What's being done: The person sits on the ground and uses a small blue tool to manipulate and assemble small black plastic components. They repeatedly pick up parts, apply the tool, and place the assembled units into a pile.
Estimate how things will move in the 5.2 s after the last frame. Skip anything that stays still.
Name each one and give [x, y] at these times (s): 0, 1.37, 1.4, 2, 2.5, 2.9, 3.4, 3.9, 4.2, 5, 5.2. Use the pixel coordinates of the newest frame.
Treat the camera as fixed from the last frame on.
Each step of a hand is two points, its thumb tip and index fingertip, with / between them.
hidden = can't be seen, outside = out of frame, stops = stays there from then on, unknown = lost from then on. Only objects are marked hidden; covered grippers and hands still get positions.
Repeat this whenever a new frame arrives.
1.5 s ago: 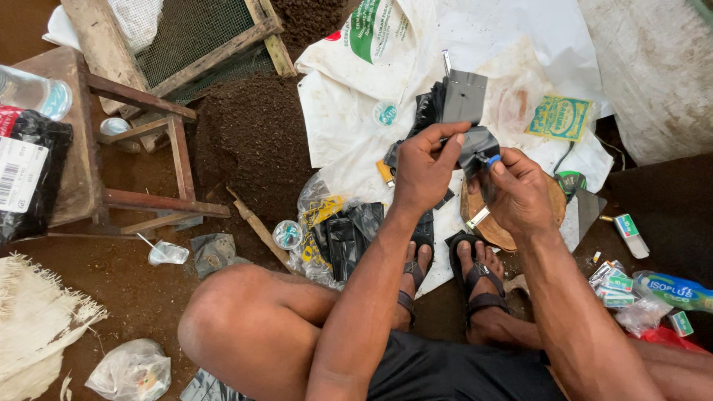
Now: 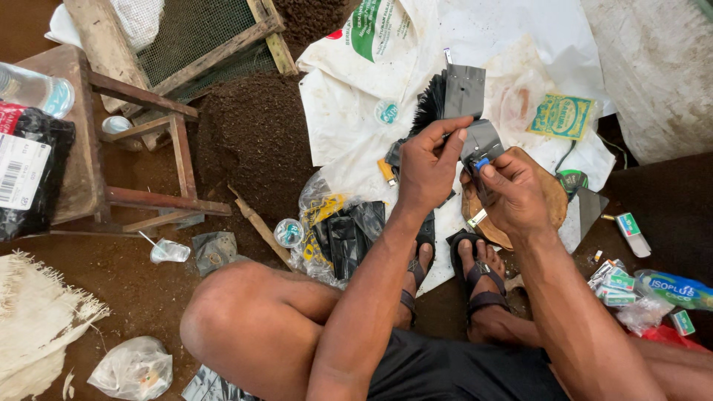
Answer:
small blue and metal stapler: [479, 176] [538, 153] [538, 153] [526, 155] [480, 174] [483, 171] [482, 171] [493, 168] [493, 168] [480, 176] [480, 175]
bundle of small black plastic bags: [466, 114] [474, 136] [474, 136] [461, 114] [444, 110] [458, 114] [459, 115] [457, 116] [460, 117] stops
left hand: [461, 132]/[467, 119] [462, 142]/[477, 134] [463, 142]/[476, 134] [455, 134]/[460, 122] [443, 125]/[449, 112] [455, 130]/[461, 117] [457, 134]/[463, 120] [453, 134]/[459, 120] [457, 135]/[463, 121] [463, 131]/[468, 117] [463, 130]/[469, 117]
right hand: [487, 170]/[476, 161] [504, 150]/[507, 154] [505, 149]/[507, 154] [490, 155]/[493, 159] [490, 163]/[473, 158] [490, 162]/[476, 153] [489, 163]/[480, 159] [504, 155]/[488, 149] [503, 157]/[489, 152] [490, 166]/[476, 160] [487, 166]/[476, 160]

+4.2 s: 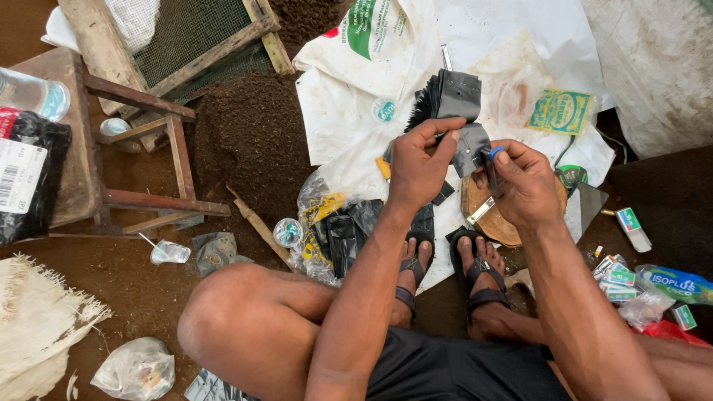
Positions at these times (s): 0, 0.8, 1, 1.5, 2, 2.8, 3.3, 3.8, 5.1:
small blue and metal stapler: [491, 167] [479, 175] [479, 174] [537, 156] [547, 148] [541, 145] [512, 158] [475, 174] [489, 170]
bundle of small black plastic bags: [458, 116] [463, 115] [463, 115] [472, 125] [475, 127] [472, 136] [446, 118] [446, 115] [454, 120]
left hand: [455, 134]/[460, 121] [460, 130]/[466, 116] [461, 129]/[466, 116] [456, 130]/[458, 107] [458, 137]/[474, 127] [464, 144]/[473, 136] [445, 130]/[451, 117] [443, 130]/[448, 116] [451, 137]/[458, 124]
right hand: [501, 156]/[487, 151] [488, 165]/[474, 159] [485, 165]/[474, 159] [505, 150]/[508, 157] [502, 152]/[515, 134] [508, 140]/[514, 150] [480, 164]/[484, 155] [485, 163]/[472, 162] [500, 155]/[483, 151]

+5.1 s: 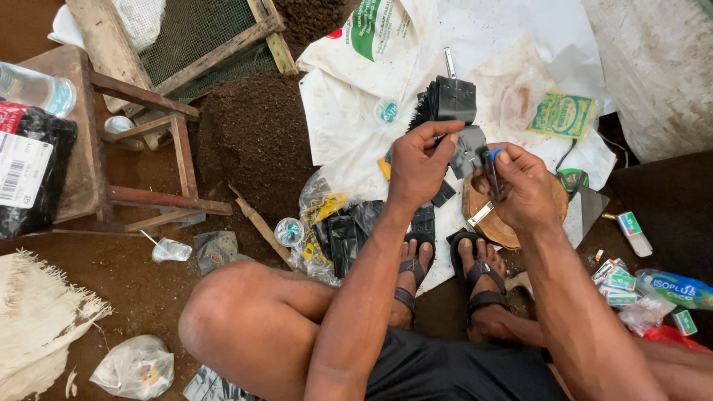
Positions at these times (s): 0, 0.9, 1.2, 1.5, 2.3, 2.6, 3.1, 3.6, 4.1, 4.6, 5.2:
small blue and metal stapler: [491, 170] [490, 171] [480, 175] [477, 176] [549, 147] [539, 152] [553, 149] [489, 167] [475, 173] [476, 168] [487, 170]
bundle of small black plastic bags: [457, 120] [455, 118] [463, 118] [465, 119] [483, 138] [476, 132] [476, 137] [438, 112] [450, 119] stops
left hand: [453, 137]/[460, 124] [454, 133]/[459, 120] [461, 134]/[468, 120] [462, 136]/[469, 123] [470, 143]/[485, 132] [462, 140]/[475, 132] [470, 147]/[478, 139] [432, 126]/[440, 115] [444, 132]/[452, 120] [449, 134]/[457, 123] [448, 136]/[456, 125]
right hand: [502, 155]/[486, 151] [504, 157]/[484, 154] [489, 163]/[473, 160] [482, 164]/[473, 163] [523, 145]/[514, 133] [497, 156]/[507, 159] [518, 142]/[520, 150] [506, 159]/[484, 154] [483, 165]/[467, 157] [481, 162]/[475, 162] [496, 158]/[483, 151]

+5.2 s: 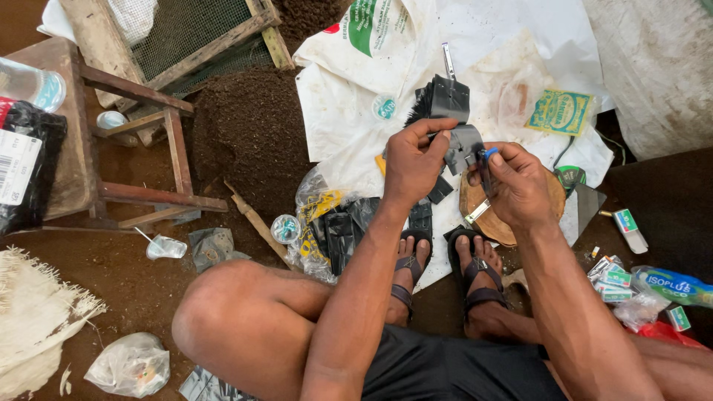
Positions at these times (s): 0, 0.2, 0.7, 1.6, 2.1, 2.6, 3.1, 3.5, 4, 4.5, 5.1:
small blue and metal stapler: [485, 168] [484, 168] [482, 173] [491, 172] [543, 145] [530, 153] [523, 150] [481, 166] [470, 174] [472, 171] [486, 170]
bundle of small black plastic bags: [451, 121] [452, 122] [449, 117] [454, 124] [473, 136] [468, 137] [459, 125] [435, 111] [446, 121] [451, 124] [452, 126]
left hand: [445, 134]/[454, 123] [447, 135]/[456, 122] [444, 131]/[451, 119] [451, 136]/[459, 124] [463, 140]/[470, 122] [457, 139]/[466, 132] [457, 135]/[463, 127] [433, 123]/[437, 113] [445, 132]/[449, 121] [448, 135]/[453, 124] [448, 135]/[453, 125]
right hand: [494, 156]/[481, 149] [493, 157]/[482, 153] [492, 161]/[474, 154] [486, 171]/[475, 176] [515, 143]/[503, 129] [495, 149]/[497, 152] [495, 147]/[495, 157] [496, 154]/[474, 152] [479, 166]/[464, 157] [478, 165]/[468, 159] [495, 158]/[481, 152]

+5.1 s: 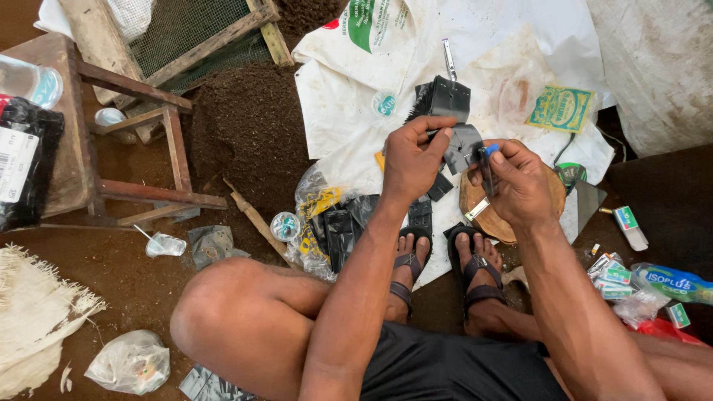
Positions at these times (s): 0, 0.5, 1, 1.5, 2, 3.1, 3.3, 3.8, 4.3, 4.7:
small blue and metal stapler: [487, 166] [487, 164] [469, 174] [469, 174] [548, 139] [533, 142] [515, 147] [467, 168] [475, 165] [474, 164]
bundle of small black plastic bags: [452, 121] [456, 122] [452, 118] [458, 121] [479, 129] [469, 127] [454, 115] [438, 113] [450, 117] [452, 118]
left hand: [448, 131]/[454, 120] [453, 132]/[458, 121] [450, 128]/[454, 116] [456, 131]/[461, 120] [465, 145]/[460, 109] [462, 134]/[467, 128] [451, 131]/[456, 120] [434, 119]/[438, 109] [447, 127]/[451, 116] [448, 127]/[454, 116]
right hand: [496, 154]/[482, 148] [492, 153]/[485, 150] [478, 165]/[465, 160] [472, 166]/[466, 158] [525, 132]/[502, 131] [508, 140]/[511, 149] [487, 146]/[485, 151] [477, 162]/[462, 153] [483, 159]/[469, 155] [482, 159]/[471, 154]

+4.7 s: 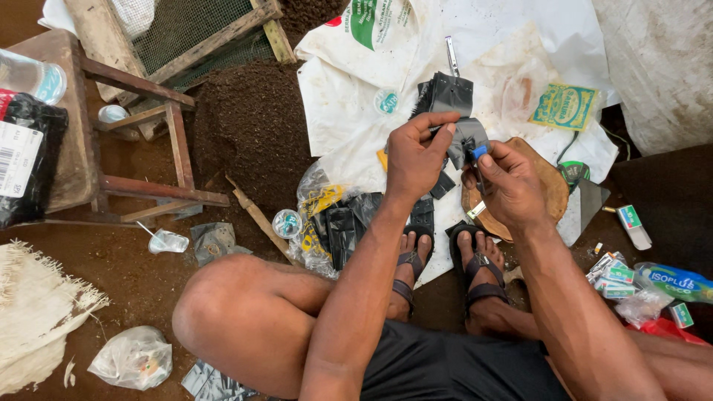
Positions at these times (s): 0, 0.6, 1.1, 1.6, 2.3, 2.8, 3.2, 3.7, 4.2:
small blue and metal stapler: [477, 164] [492, 161] [491, 160] [478, 168] [481, 170] [548, 137] [541, 146] [543, 140] [507, 152]
bundle of small black plastic bags: [455, 117] [456, 118] [459, 118] [457, 114] [461, 118] [480, 136] [474, 129] [473, 133] [449, 116]
left hand: [451, 126]/[456, 115] [451, 128]/[456, 117] [455, 129]/[461, 117] [454, 126]/[458, 114] [457, 129]/[463, 117] [472, 147]/[477, 125] [461, 135]/[472, 127] [463, 137]/[471, 133] [445, 128]/[450, 115]
right hand: [484, 158]/[473, 154] [504, 152]/[487, 148] [497, 150]/[487, 149] [487, 160]/[471, 156] [494, 161]/[478, 164] [523, 133]/[499, 127] [492, 152]/[502, 151] [506, 139]/[509, 145] [513, 141]/[491, 136]

